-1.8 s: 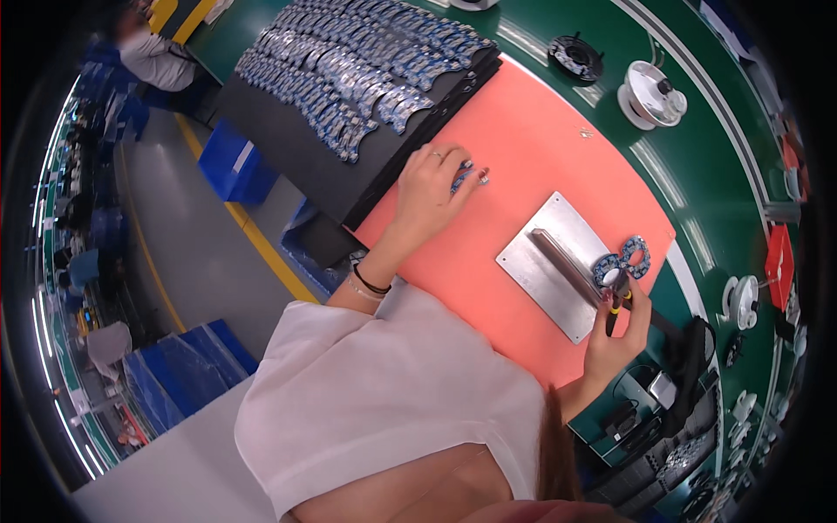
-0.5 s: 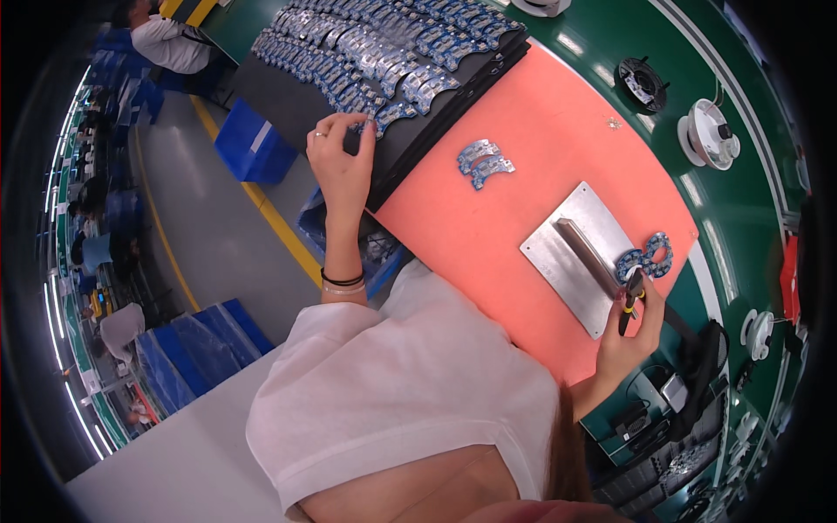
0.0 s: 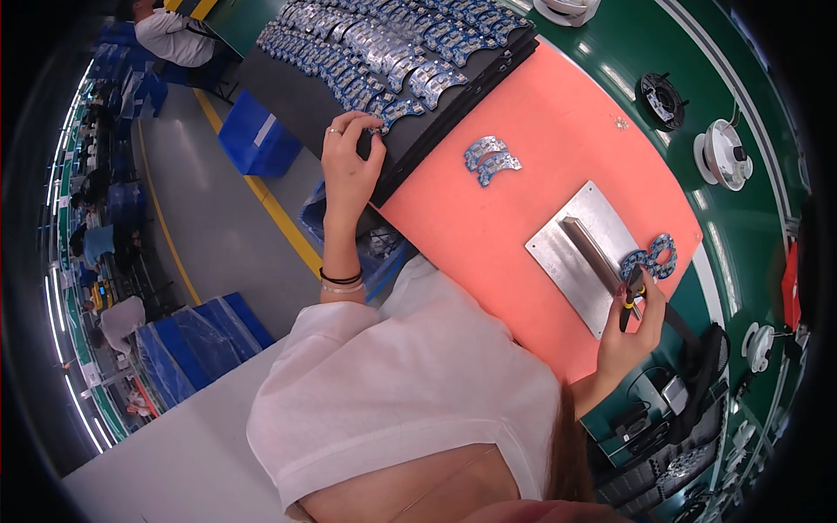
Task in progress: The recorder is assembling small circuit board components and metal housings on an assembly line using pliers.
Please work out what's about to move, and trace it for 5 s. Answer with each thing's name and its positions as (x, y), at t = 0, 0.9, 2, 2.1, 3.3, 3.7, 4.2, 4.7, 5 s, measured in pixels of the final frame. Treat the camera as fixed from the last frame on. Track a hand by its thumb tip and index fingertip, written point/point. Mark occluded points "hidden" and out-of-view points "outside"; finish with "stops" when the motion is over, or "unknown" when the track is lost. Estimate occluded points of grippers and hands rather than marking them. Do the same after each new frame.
yellow-and-black cutting pliers: (632, 294) (630, 292) (634, 289) (632, 286) (792, 277) (777, 260) (790, 295) (779, 210) (769, 197)
curved blue circuit board: (481, 146) (481, 146) (411, 124) (408, 122) hidden hidden hidden hidden hidden
left hand: (377, 135)/(377, 123) (398, 115)/(385, 108) (419, 130)/(409, 109) (410, 129)/(401, 110) (763, 247)/(768, 246) (770, 249)/(772, 244) (782, 296)/(789, 296) (708, 111)/(719, 116) (710, 121)/(718, 123)
right hand: (623, 295)/(642, 270) (620, 297)/(640, 271) (626, 291)/(645, 263) (625, 289)/(641, 260) (793, 300)/(803, 284) (786, 279)/(790, 257) (795, 312)/(802, 290) (786, 239)/(794, 220) (776, 222)/(783, 210)

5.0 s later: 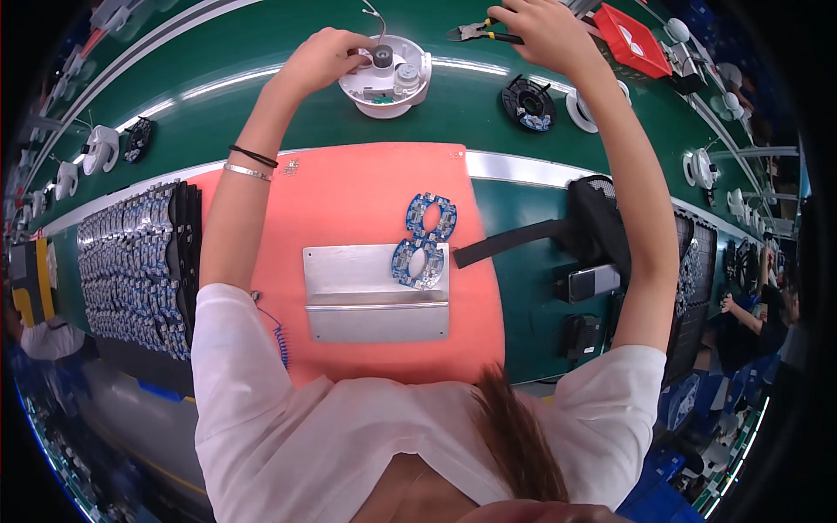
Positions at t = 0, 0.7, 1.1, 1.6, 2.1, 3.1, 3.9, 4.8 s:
yellow-and-black cutting pliers: (480, 31) (442, 34) (449, 28) (452, 50) (368, 280) (508, 268) (516, 243) (501, 250)
curved blue circuit board: (242, 304) (242, 304) (242, 304) (242, 304) (242, 304) (253, 293) (132, 370) (105, 328)
left hand: (362, 57)/(374, 46) (386, 46)/(387, 45) (406, 37)/(402, 36) (119, 302)/(117, 299) (128, 402)/(127, 397) (268, 299)/(246, 279) (136, 374)/(130, 373) (106, 331)/(101, 332)
right hand: (513, 38)/(506, 19) (483, 32)/(458, 10) (476, 41)/(465, 34) (504, 68)/(496, 45) (413, 272)/(411, 252) (495, 261)/(504, 243) (502, 238)/(510, 221) (492, 245)/(505, 230)

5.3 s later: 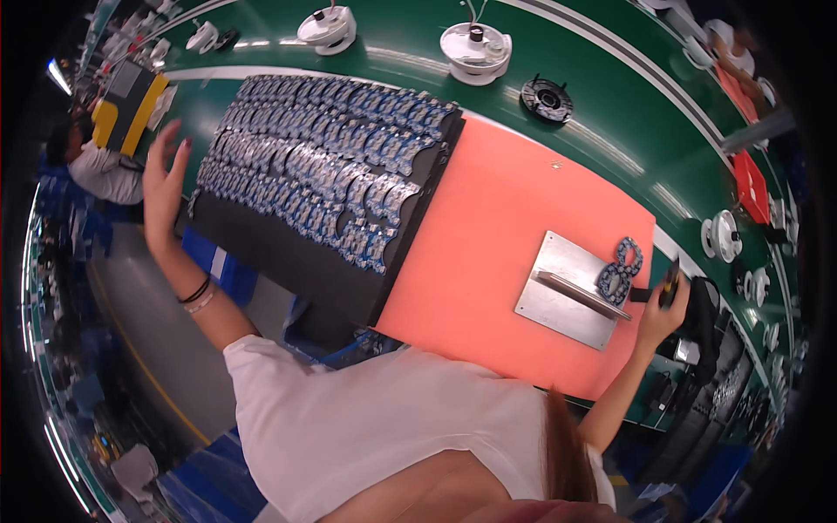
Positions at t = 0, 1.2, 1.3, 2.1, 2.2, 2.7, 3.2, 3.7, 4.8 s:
yellow-and-black cutting pliers: (670, 284) (530, 50) (527, 44) (692, 241) (689, 240) (689, 252) (641, 243) (670, 272) (667, 257)
curved blue circuit board: (621, 252) (621, 252) (621, 252) (621, 252) (621, 252) (621, 252) (627, 253) (668, 239) (617, 192)
curved blue circuit board: (605, 278) (605, 278) (605, 278) (605, 278) (605, 278) (605, 278) (609, 276) (662, 262) (607, 221)
curved blue circuit board: (637, 261) (637, 261) (637, 261) (637, 261) (637, 261) (637, 261) (639, 264) (680, 257) (678, 253)
curved blue circuit board: (621, 290) (621, 290) (621, 290) (621, 290) (621, 290) (621, 290) (630, 292) (682, 281) (662, 283)
left hand: (188, 146)/(180, 125) (496, 32)/(496, 29) (495, 26)/(494, 23) (166, 146)/(168, 132) (191, 177)/(191, 165) (287, 339)/(278, 341) (599, 271)/(611, 250) (648, 223)/(644, 215) (616, 169)/(602, 198)
right hand: (665, 279)/(678, 265) (553, 51)/(543, 41) (555, 47)/(547, 37) (689, 265)/(704, 246) (684, 260)/(700, 243) (683, 253)/(692, 247) (631, 246)/(641, 243) (663, 263)/(668, 255) (652, 255)/(656, 234)

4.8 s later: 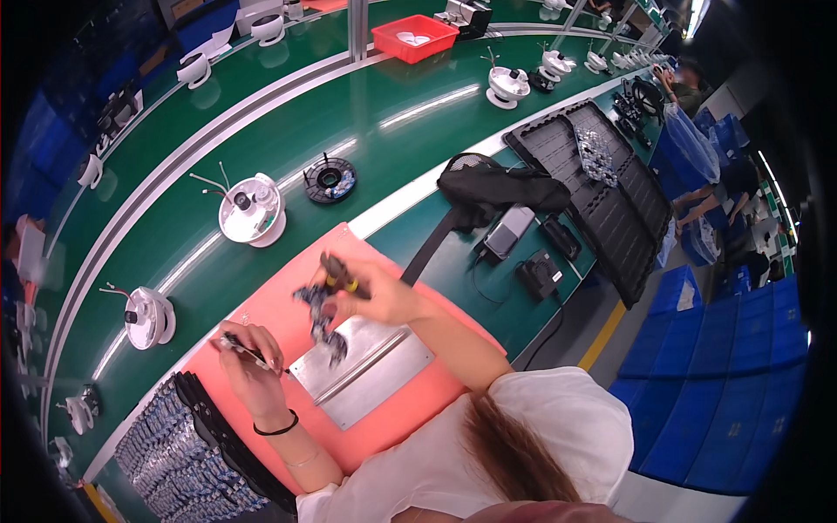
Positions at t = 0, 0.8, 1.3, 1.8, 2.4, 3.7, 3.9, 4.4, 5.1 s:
yellow-and-black cutting pliers: (343, 277) (362, 257) (364, 233) (375, 229) (382, 223) (383, 223) (388, 224) (369, 250) (447, 85)
curved blue circuit board: (235, 344) (207, 378) outside outside outside hidden hidden hidden hidden
curved blue circuit board: (260, 362) (232, 401) outside outside outside hidden hidden hidden hidden
curved blue circuit board: (314, 298) (347, 285) (352, 268) (361, 261) (368, 251) (370, 250) (373, 249) (358, 276) (356, 277)
curved blue circuit board: (331, 343) (375, 291) (377, 273) (386, 266) hidden hidden hidden hidden (396, 276)
left hand: (214, 337)/(246, 348) (201, 373)/(222, 399) outside outside outside outside outside outside (302, 406)/(277, 330)
right hand: (326, 306)/(313, 284) (357, 272)/(353, 256) (364, 251)/(356, 237) (373, 245)/(367, 231) (383, 240)/(376, 227) (383, 238)/(379, 222) (386, 237)/(381, 220) (367, 264)/(367, 240) (461, 97)/(453, 75)

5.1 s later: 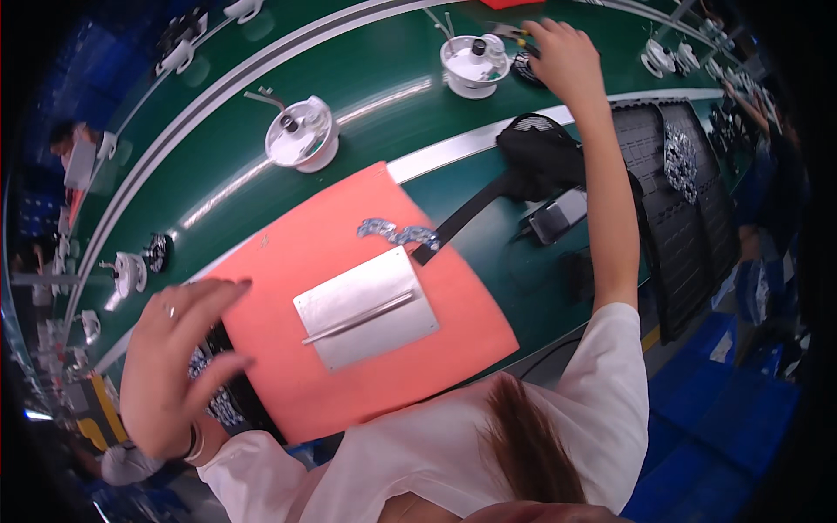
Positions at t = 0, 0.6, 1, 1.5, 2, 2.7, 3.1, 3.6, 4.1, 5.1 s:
yellow-and-black cutting pliers: (518, 35) (394, 52) (349, 74) (355, 77) (383, 102) (400, 191) (304, 339) (316, 312) (325, 302) (321, 319)
curved blue circuit board: (378, 228) (378, 228) (378, 228) (378, 228) (378, 228) (383, 194) (268, 345) (240, 329) (258, 354) (189, 441)
curved blue circuit board: (418, 235) (418, 235) (418, 235) (418, 235) (418, 235) (408, 213) (293, 354) (278, 338) (310, 331) hidden
left hand: (246, 361)/(235, 286) (288, 136)/(281, 117) (314, 110)/(312, 105) (331, 85)/(334, 83) (186, 311)/(189, 300) (300, 491)/(311, 484) (276, 356)/(256, 327) (227, 331)/(229, 319) (249, 357)/(249, 339) (183, 448)/(188, 446)
right hand: (533, 52)/(526, 25) (420, 50)/(400, 29) (371, 54)/(352, 51) (373, 60)/(361, 62) (391, 117)/(378, 99) (404, 207)/(395, 186) (315, 346)/(280, 334) (301, 334)/(294, 313) (309, 328)/(309, 307) (312, 327)/(304, 315)

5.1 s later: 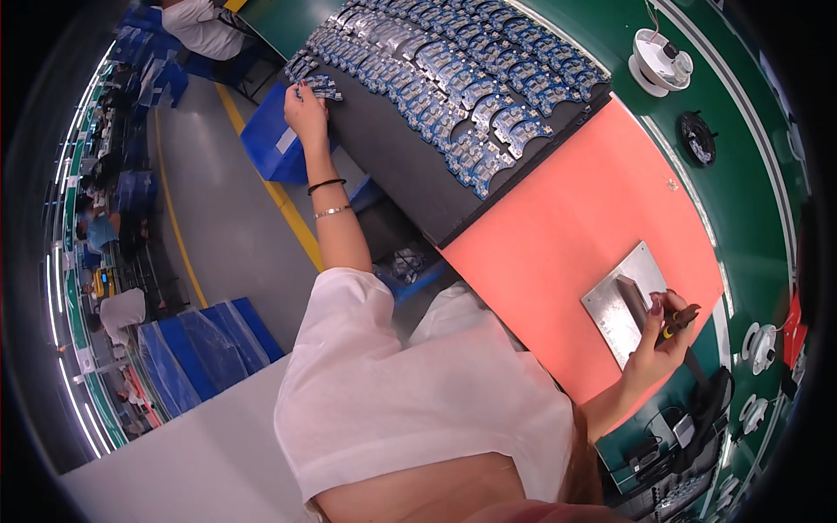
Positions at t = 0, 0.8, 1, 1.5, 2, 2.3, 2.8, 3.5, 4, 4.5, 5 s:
yellow-and-black cutting pliers: (676, 323) (670, 321) (671, 320) (672, 322) (670, 323) (677, 336) (784, 245) (738, 152) (755, 166) (737, 299) (700, 309)
curved blue circuit board: (320, 86) (327, 88) (327, 86) (316, 75) (314, 73) (325, 59) hidden hidden hidden hidden hidden
left hand: (305, 81)/(311, 87) (324, 94)/(318, 84) (326, 94)/(320, 86) (321, 84)/(313, 82) (319, 81)/(311, 80) (319, 65)/(317, 62) (714, 69)/(714, 67) (725, 148)/(727, 145) (747, 154)/(745, 150) (312, 167)/(324, 156) (385, 235)/(384, 234)
right hand: (658, 304)/(668, 294) (653, 307)/(666, 293) (652, 307)/(665, 294) (651, 307)/(665, 296) (651, 308)/(663, 297) (665, 321)/(679, 308) (786, 254)/(794, 244) (749, 159)/(747, 148) (766, 179)/(765, 170) (727, 304)/(727, 285) (694, 302)/(697, 293)

